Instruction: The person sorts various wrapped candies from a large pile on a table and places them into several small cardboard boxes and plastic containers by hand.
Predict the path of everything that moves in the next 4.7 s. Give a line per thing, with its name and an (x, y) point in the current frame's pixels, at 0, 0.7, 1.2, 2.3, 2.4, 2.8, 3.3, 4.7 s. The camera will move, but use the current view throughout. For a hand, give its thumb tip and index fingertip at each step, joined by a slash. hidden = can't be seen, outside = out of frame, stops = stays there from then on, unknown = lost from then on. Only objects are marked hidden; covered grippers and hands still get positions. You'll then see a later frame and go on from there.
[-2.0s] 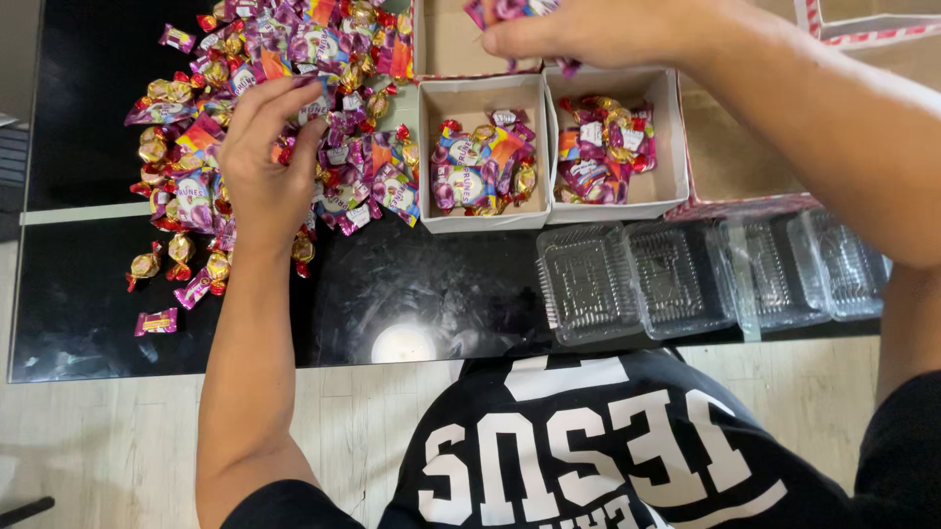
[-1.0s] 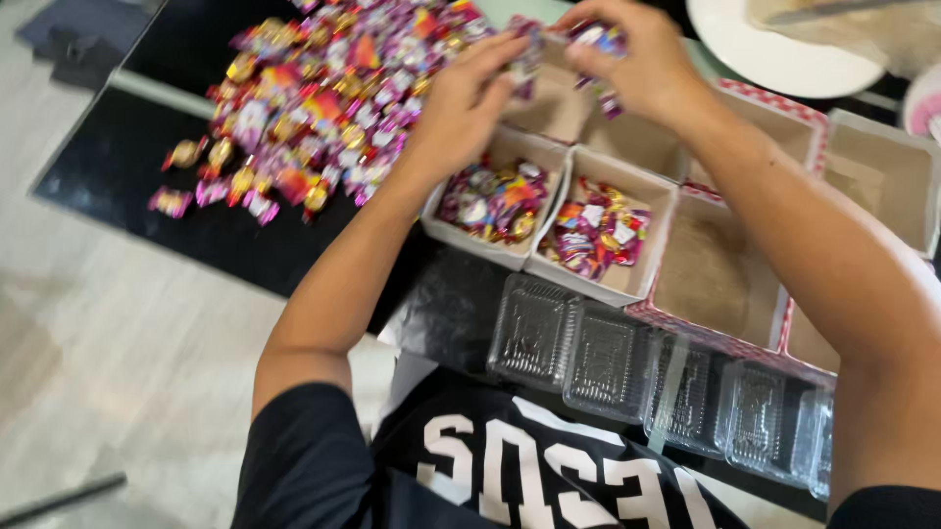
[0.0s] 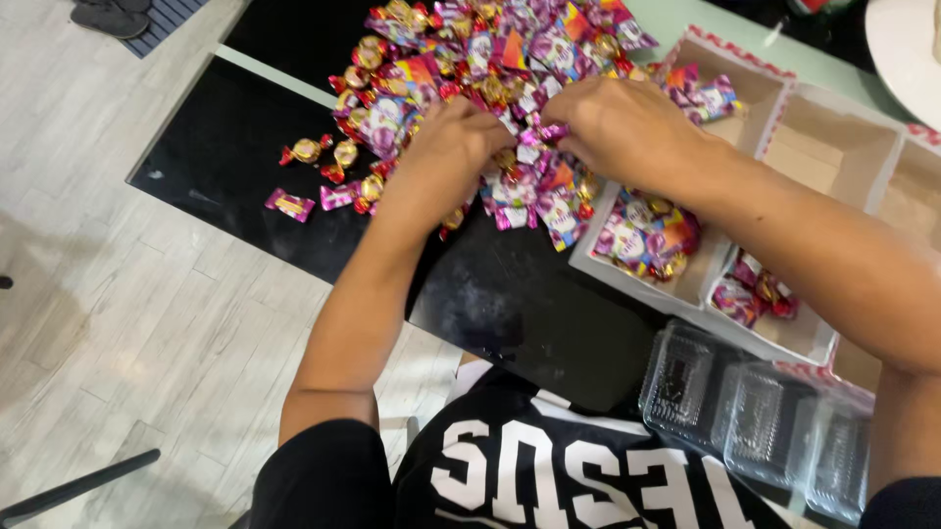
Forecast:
handful of gold-wrapped candies: hidden (496, 116) (496, 116) (518, 90) (520, 91) (529, 57) hidden hidden
handful of gold-wrapped candies: hidden (574, 117) (617, 114) (773, 51) (772, 74) (774, 74) (708, 159) hidden
left hand: (483, 158)/(507, 141) (499, 125)/(505, 106) (541, 143)/(512, 107) (518, 112)/(522, 62) (516, 110)/(526, 65) (559, 81)/(545, 42) (704, 118)/(717, 62) (515, 161)/(514, 131)
right hand: (560, 152)/(551, 125) (588, 172)/(599, 142) (603, 82)/(593, 71) (749, 58)/(763, 63) (744, 75)/(751, 78) (747, 85)/(752, 93) (732, 110)/(742, 88) (568, 157)/(540, 122)

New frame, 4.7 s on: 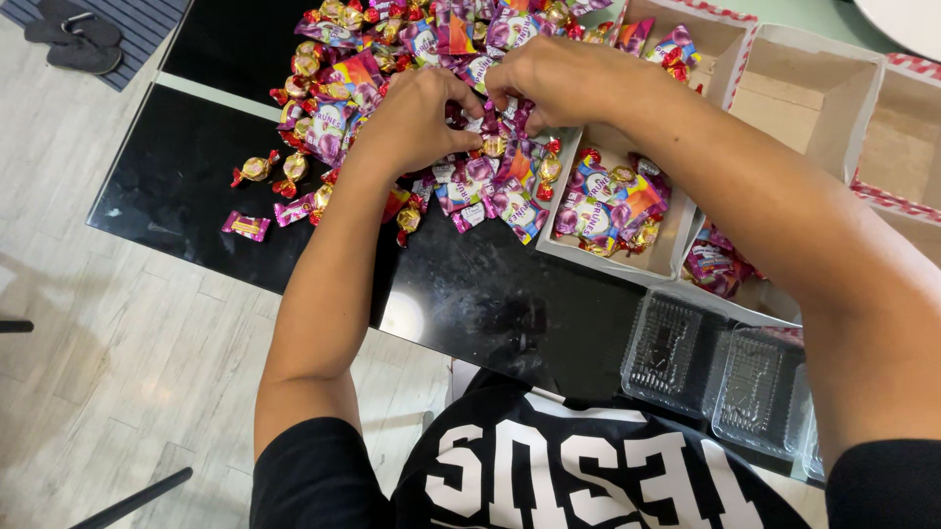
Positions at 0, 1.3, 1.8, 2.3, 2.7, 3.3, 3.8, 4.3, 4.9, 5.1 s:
small purple candies: (468, 121) (527, 86) hidden hidden hidden hidden hidden hidden hidden hidden
bunch of purple prune packets: (597, 206) (597, 206) (597, 206) (597, 206) (615, 228) (685, 164) (702, 161) (721, 159) (716, 170) (719, 176)
purple and orange prune packet: hidden (658, 210) (658, 210) (658, 210) (641, 209) (615, 207) (620, 184) (626, 160) (625, 176) (630, 180)
left hand: (479, 147)/(473, 115) (533, 102)/(531, 76) (669, 64)/(642, 69) (628, 139)/(645, 114) (600, 144)/(626, 130) (596, 197)/(603, 193) (591, 197)/(592, 189) (574, 166)/(602, 167) (582, 178)/(606, 177) (585, 186)/(610, 180)

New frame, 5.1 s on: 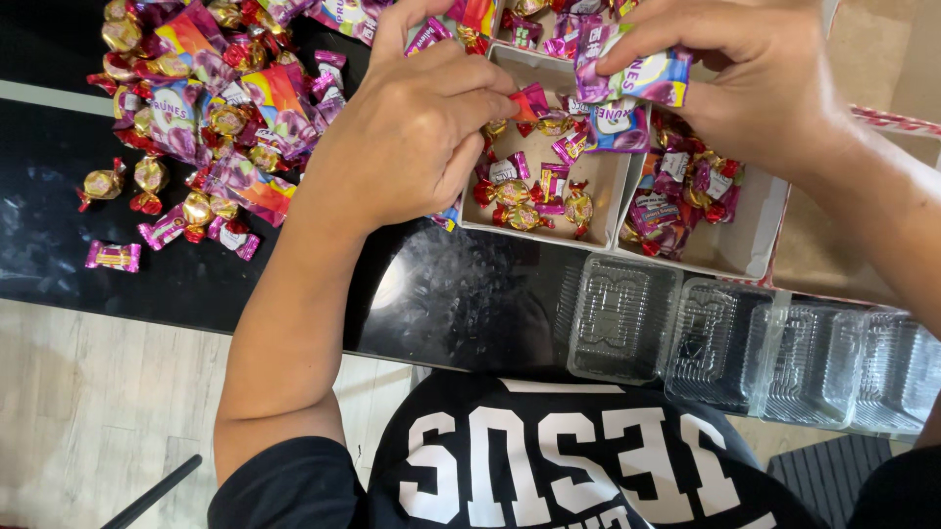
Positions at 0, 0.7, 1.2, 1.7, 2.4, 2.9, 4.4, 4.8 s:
bunch of purple prune packets: (628, 85) (721, 35) (668, 89) (601, 131) (525, 176) stops
purple and orange prune packet: (529, 103) (507, 85) (530, 151) hidden hidden hidden hidden hidden
left hand: (466, 128)/(495, 115) (428, 112)/(466, 104) (497, 216)/(502, 161) (490, 167)/(490, 152) (472, 78)/(474, 35) (443, 24)/(449, 2) outside outside
right hand: (641, 71)/(619, 65) (698, 59)/(699, 27) (652, 122)/(657, 81) (617, 126)/(591, 105) (651, 117)/(643, 50) (623, 51)/(612, 20) outside outside

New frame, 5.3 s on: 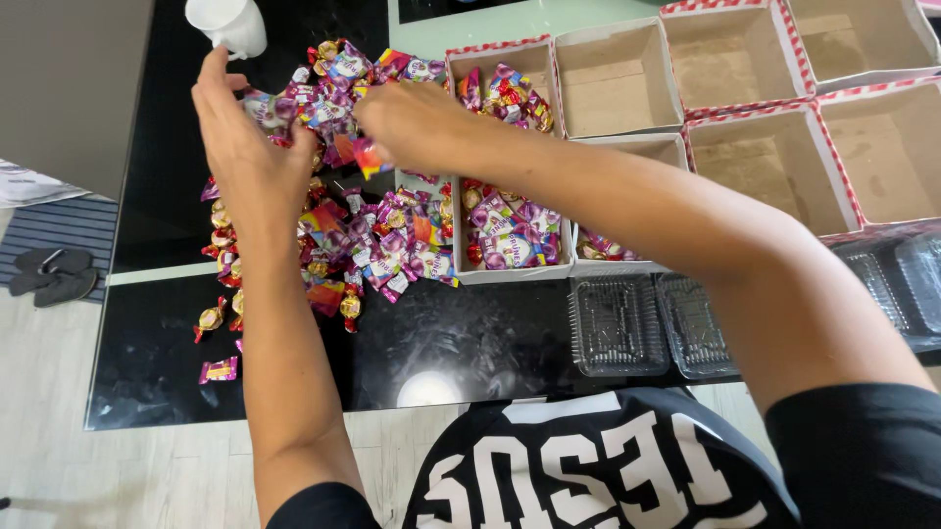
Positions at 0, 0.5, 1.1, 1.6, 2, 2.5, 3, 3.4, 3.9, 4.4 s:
purple and orange prune packets: (365, 153) (615, 61) (621, 93) stops
purple prune packet: (265, 112) (574, 88) (593, 132) stops
handful of gold-wrapped candies: hidden hidden hidden hidden hidden hidden hidden (357, 161) (329, 163) (358, 190)
gold candies with red twists: hidden hidden hidden hidden hidden hidden hidden (398, 136) (388, 113) (346, 155)
left hand: (293, 131)/(227, 57) (579, 109)/(548, 24) (422, 118)/(362, 51) (364, 183)/(377, 134) (372, 171)/(373, 148) (392, 160)/(395, 123) (392, 167)/(392, 138) (375, 174)/(359, 148) (322, 147)/(345, 131) (313, 156)/(357, 139)
right hand: (382, 148)/(386, 133) (627, 49)/(639, 39) (564, 75)/(578, 23) (400, 111)/(387, 90) (399, 104)/(405, 83) (430, 122)/(424, 98) (423, 157)/(416, 133) (412, 163)/(404, 136) (377, 72)/(354, 107) (334, 117)/(332, 144)

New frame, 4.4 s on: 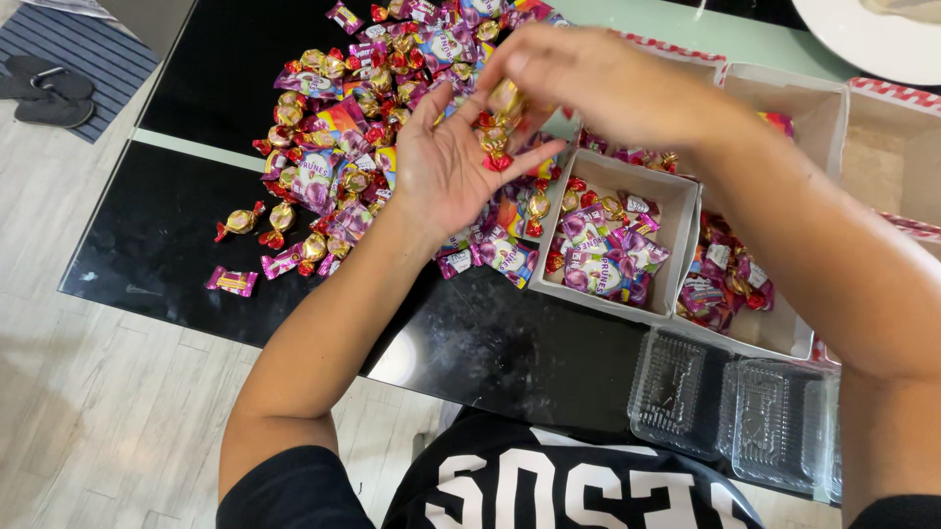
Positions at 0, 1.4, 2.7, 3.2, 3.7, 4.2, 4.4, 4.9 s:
handful of gold-wrapped candies: (494, 141) (444, 133) (744, 142) stops
small purple candies: hidden hidden hidden hidden (344, 254) (358, 270) (359, 260) (394, 244)
left hand: (447, 85)/(501, 84) (436, 71)/(454, 80) unknown
right hand: (519, 54)/(490, 81) (502, 203)/(500, 170) (673, 145)/(673, 128) (472, 276)/(449, 243) (456, 240)/(439, 225) (487, 278)/(485, 259) (517, 300)/(495, 281) (523, 325)/(484, 305)

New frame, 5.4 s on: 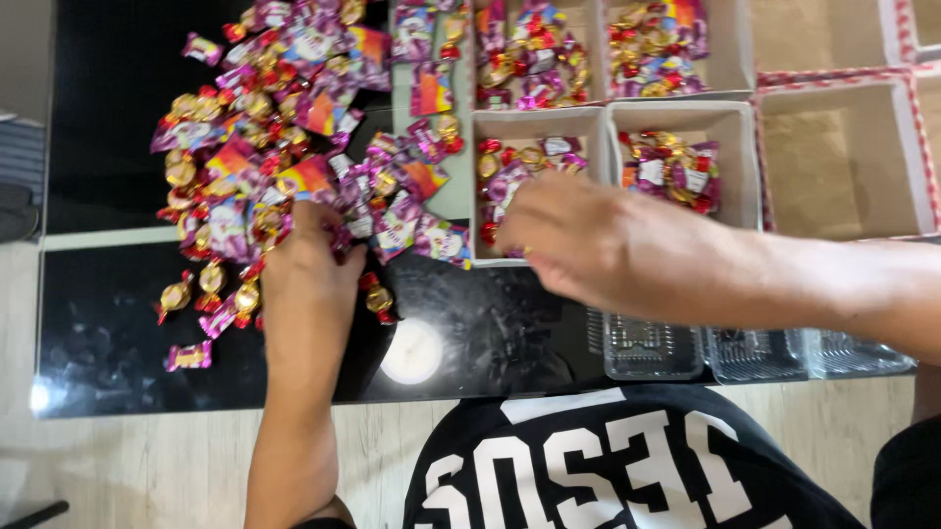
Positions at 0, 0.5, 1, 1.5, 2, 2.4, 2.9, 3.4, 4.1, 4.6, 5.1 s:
small purple candy: hidden (707, 132) (722, 11) hidden hidden hidden hidden hidden hidden hidden hidden
small purple candies: (338, 235) (356, 201) outside hidden hidden hidden hidden hidden hidden hidden hidden
left hand: (365, 243)/(332, 220) (410, 201)/(371, 169) outside (177, 182)/(98, 162) (386, 287)/(345, 235) (411, 241)/(391, 206) (402, 237)/(394, 219) (410, 239)/(400, 226) (234, 268)/(226, 259) (247, 264)/(240, 253) (327, 284)/(302, 271)
right hand: (534, 259)/(513, 245) (724, 121)/(717, 98) (759, 25)/(748, 12) (563, 129)/(543, 99) (432, 232)/(392, 197) (401, 224)/(375, 195) (325, 187)/(316, 165) (363, 178)/(331, 151) (404, 217)/(407, 212) (488, 109)/(490, 96) (491, 176)/(477, 159)

